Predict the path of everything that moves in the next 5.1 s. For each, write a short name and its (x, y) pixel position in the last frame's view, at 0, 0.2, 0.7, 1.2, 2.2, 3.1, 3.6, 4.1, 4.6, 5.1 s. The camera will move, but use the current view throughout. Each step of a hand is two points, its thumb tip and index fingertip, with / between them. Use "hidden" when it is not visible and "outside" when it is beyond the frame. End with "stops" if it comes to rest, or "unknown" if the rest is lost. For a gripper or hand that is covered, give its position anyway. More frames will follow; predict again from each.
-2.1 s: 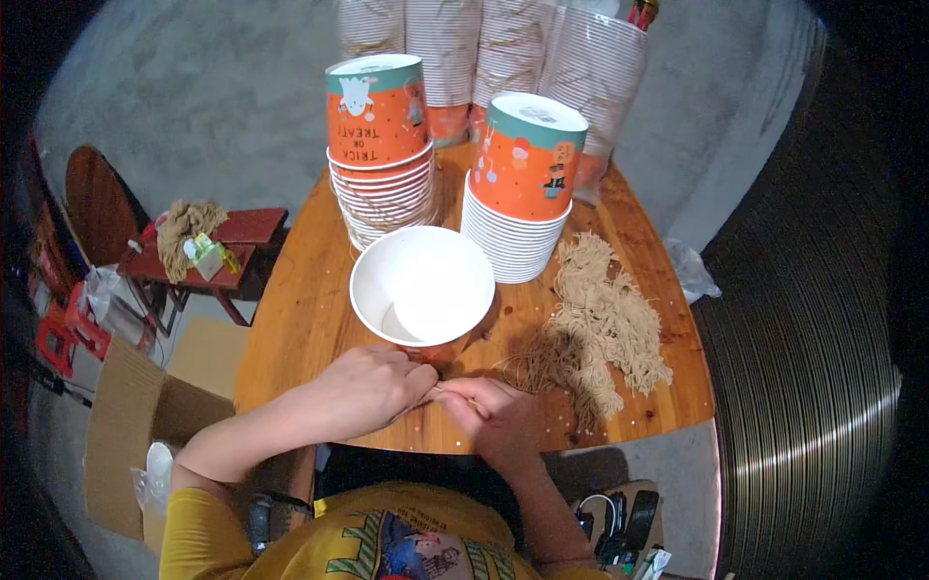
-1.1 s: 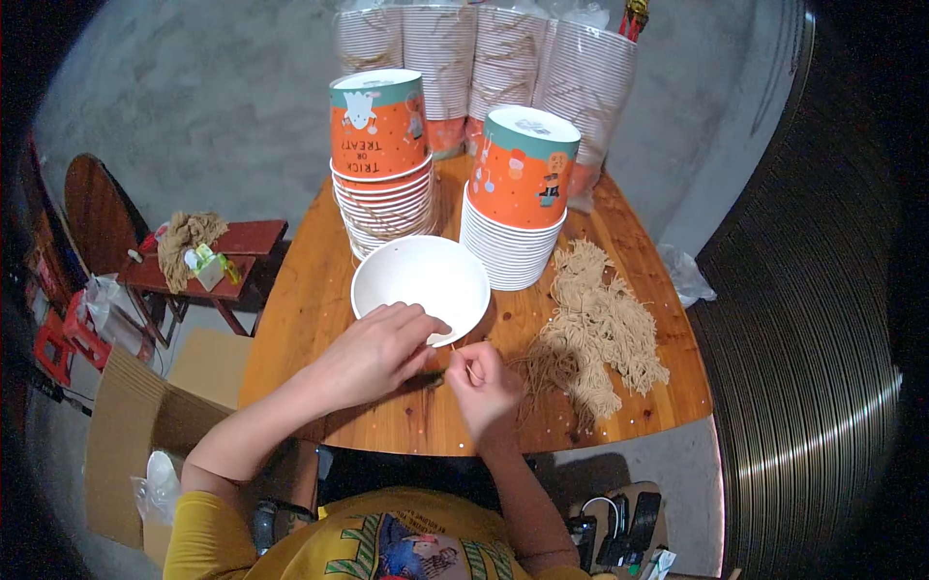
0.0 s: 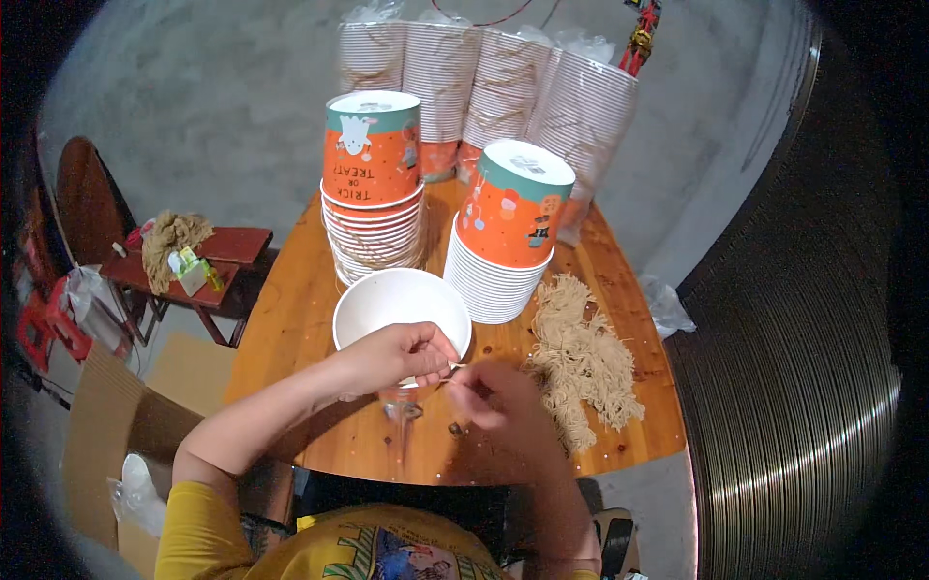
orange Halloween paper bucket: (402, 333) (408, 338) (412, 340) (419, 343) (425, 339) stops
piece of tan twine: (459, 367) (452, 360) (470, 378) (469, 389) (455, 375) (460, 384) (461, 374) (464, 376) (464, 376) (469, 388)
left hand: (449, 359)/(451, 365) (452, 368)/(447, 374) (455, 377)/(459, 379) (455, 378)/(462, 376) (447, 384)/(456, 371) (450, 380)/(455, 366) (456, 386)/(465, 349) (456, 384)/(460, 349) (456, 387)/(465, 355) (450, 381)/(450, 377)
right hand: (456, 394)/(460, 392) (451, 365)/(455, 364) (470, 385)/(481, 385) (451, 392)/(460, 390) (460, 380)/(469, 376) (461, 388)/(471, 385) (474, 391)/(479, 385) (471, 382)/(470, 378) (474, 385)/(478, 382) (478, 395)/(484, 394)

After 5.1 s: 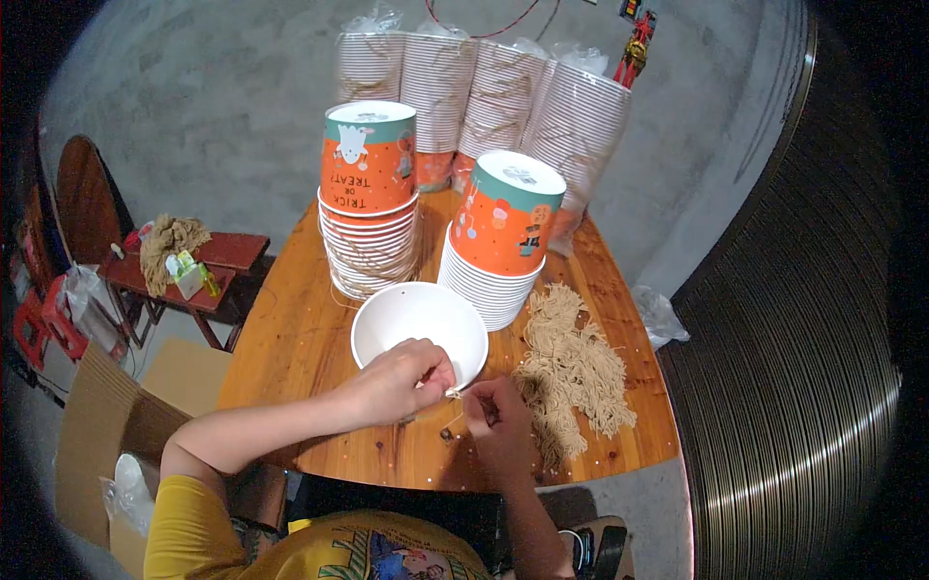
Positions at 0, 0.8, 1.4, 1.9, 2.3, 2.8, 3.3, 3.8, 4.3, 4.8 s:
piece of tan twine: (459, 393) (460, 400) (454, 398) (454, 404) (452, 408) (441, 384) (420, 379) (425, 380) (410, 368) (407, 364)
left hand: (440, 385)/(441, 381) (444, 382)/(440, 380) (442, 384)/(438, 380) (441, 383)/(436, 380) (441, 389)/(436, 386) (415, 411)/(406, 403) (409, 394)/(394, 399) (406, 390)/(395, 390) (392, 405)/(393, 393) (370, 403)/(381, 389)
right hand: (468, 400)/(474, 398) (456, 400)/(467, 385) (457, 411)/(466, 398) (458, 412)/(467, 403) (450, 417)/(459, 409) (452, 369)/(456, 363) (423, 360)/(434, 358) (426, 352)/(439, 353) (417, 348)/(428, 347) (417, 347)/(426, 346)

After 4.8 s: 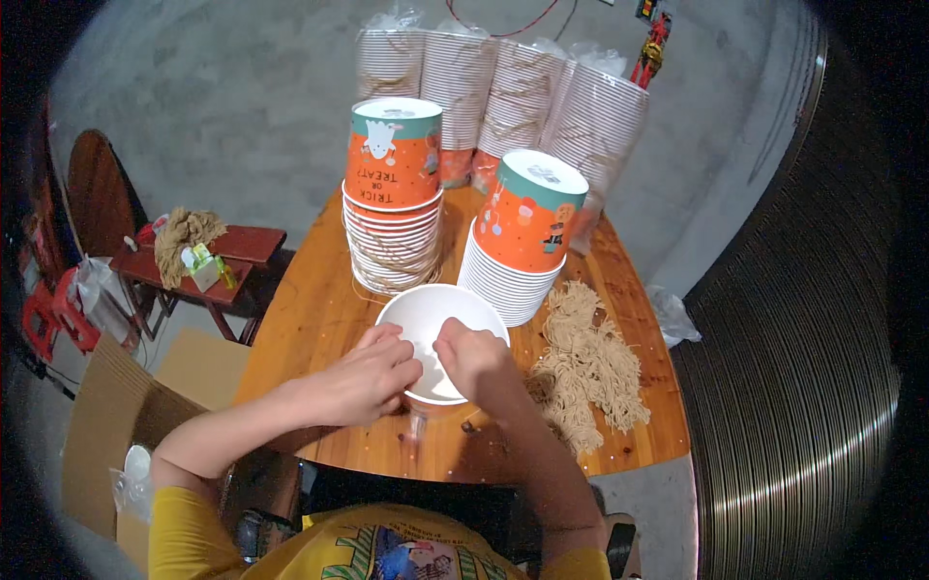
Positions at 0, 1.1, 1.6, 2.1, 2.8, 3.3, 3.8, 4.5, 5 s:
orange Halloween paper bucket: (441, 348) (407, 336) (407, 336) (411, 337) (409, 336) (411, 334) (411, 334) (423, 338) (422, 338)
piece of tan twine: (431, 357) (478, 299) (455, 311) (467, 315) (461, 316) (472, 326) (462, 311) (426, 323) (479, 357)
left hand: (394, 394)/(405, 381) (481, 373)/(483, 375) (458, 363)/(463, 346) (453, 372)/(445, 361) (442, 371)/(445, 366) (442, 337)/(436, 334) (457, 362)/(458, 344) (473, 368)/(475, 370) (475, 361)/(472, 364)
right hand: (441, 340)/(449, 339) (535, 285)/(520, 276) (494, 346)/(489, 323) (472, 386)/(472, 386) (457, 379)/(464, 375) (472, 368)/(477, 356) (461, 349)/(459, 350) (475, 347)/(478, 339) (480, 375)/(489, 372)

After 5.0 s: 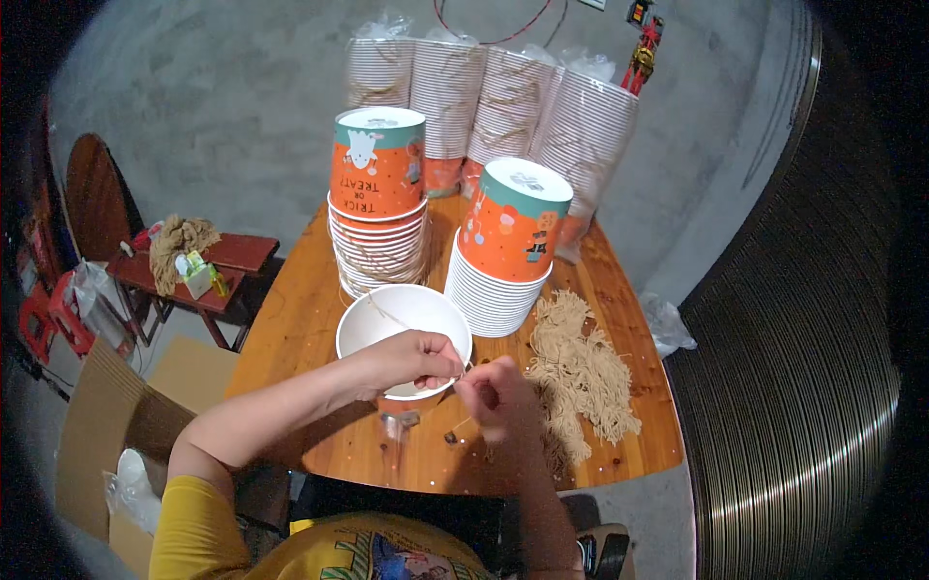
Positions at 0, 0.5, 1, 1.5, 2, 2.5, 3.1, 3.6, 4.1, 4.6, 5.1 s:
piece of tan twine: (462, 368) (465, 370) (466, 371) (464, 372) (470, 370) (467, 372) (440, 359) (447, 360) (458, 368) stops
left hand: (458, 372)/(455, 375) (456, 371)/(454, 375) (452, 372)/(451, 373) (453, 375)/(450, 378) (460, 376)/(462, 377) (450, 380)/(461, 364) (449, 374)/(454, 364) (454, 377)/(449, 373) (457, 379)/(456, 369) (460, 377)/(464, 352) (459, 377)/(460, 352)

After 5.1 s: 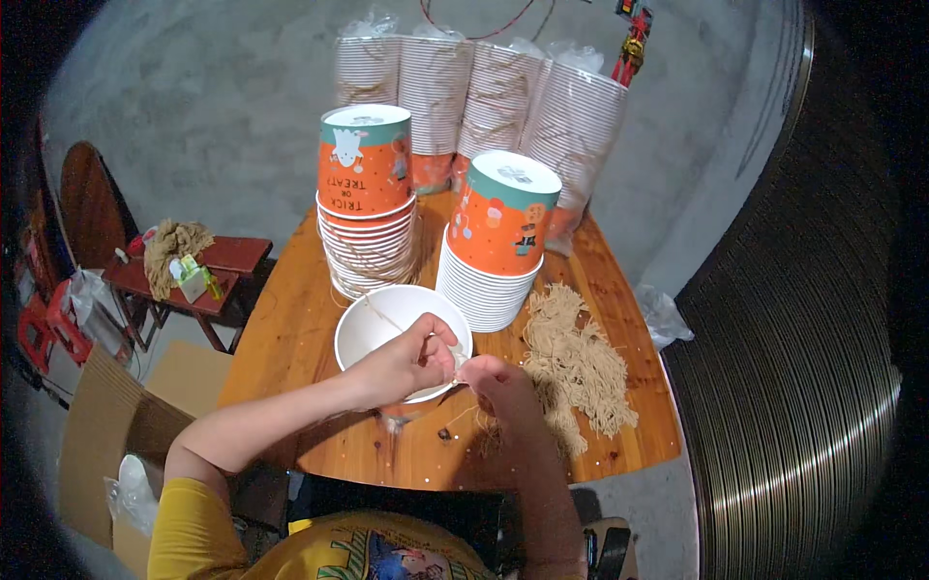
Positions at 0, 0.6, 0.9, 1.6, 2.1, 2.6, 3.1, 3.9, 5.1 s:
orange Halloween paper bucket: (404, 348) (403, 347) (403, 348) (402, 347) (424, 347) (422, 349) (371, 384) (368, 123) (366, 155)
orange Halloween paper bucket: (504, 213) (504, 213) (504, 213) (504, 213) (504, 213) (504, 213) (504, 213) (504, 213) (573, 204)
piece of tan twine: (450, 362) (447, 360) (453, 356) (456, 360) (436, 340) (427, 326) (406, 349) hidden hidden
left hand: (450, 372)/(451, 347) (448, 376)/(452, 358) (442, 381)/(439, 377) (442, 371)/(431, 366) (415, 410)/(409, 395) (421, 400)/(409, 401) (369, 379)/(381, 361) (336, 137)/(318, 78) (448, 204)/(468, 183)
right hand: (462, 374)/(462, 376) (465, 377)/(469, 378) (464, 379)/(468, 378) (466, 400)/(469, 396) (465, 371)/(465, 364) (432, 364)/(432, 358) (460, 361)/(459, 356) (391, 169)/(383, 182) (608, 289)/(643, 232)

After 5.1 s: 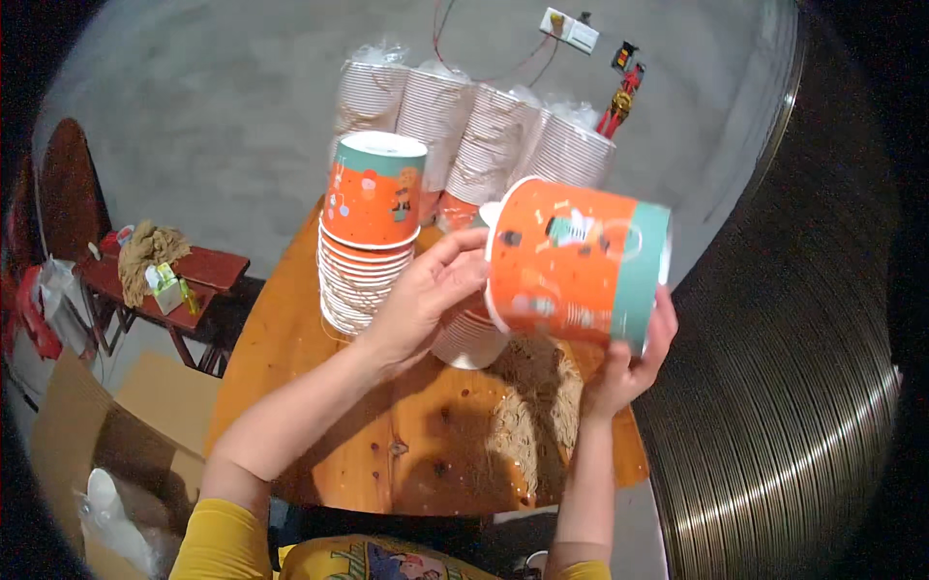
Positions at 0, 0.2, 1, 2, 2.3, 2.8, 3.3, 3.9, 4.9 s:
orange Halloween paper bucket: (578, 264) (505, 327) (396, 375) (397, 377) (397, 377) (396, 376) (391, 377) (391, 375) (400, 381)
piece of tan twine: hidden hidden (444, 446) (466, 454) (420, 446) (429, 442) (427, 425) stops
left hand: (480, 263)/(493, 241) (441, 319)/(449, 309) (409, 435)/(415, 417) (406, 465)/(405, 457) (399, 448)/(403, 437) (395, 435)/(403, 419) (408, 414)/(415, 406) (417, 418)/(412, 416) (434, 403)/(440, 406)
right hand: (610, 344)/(638, 296) (575, 416)/(587, 374) (451, 442)/(454, 436) (416, 465)/(418, 464) (417, 453)/(419, 454) (418, 432)/(428, 433) (420, 429)/(427, 430) (422, 426)/(427, 430) (412, 466)/(405, 455)

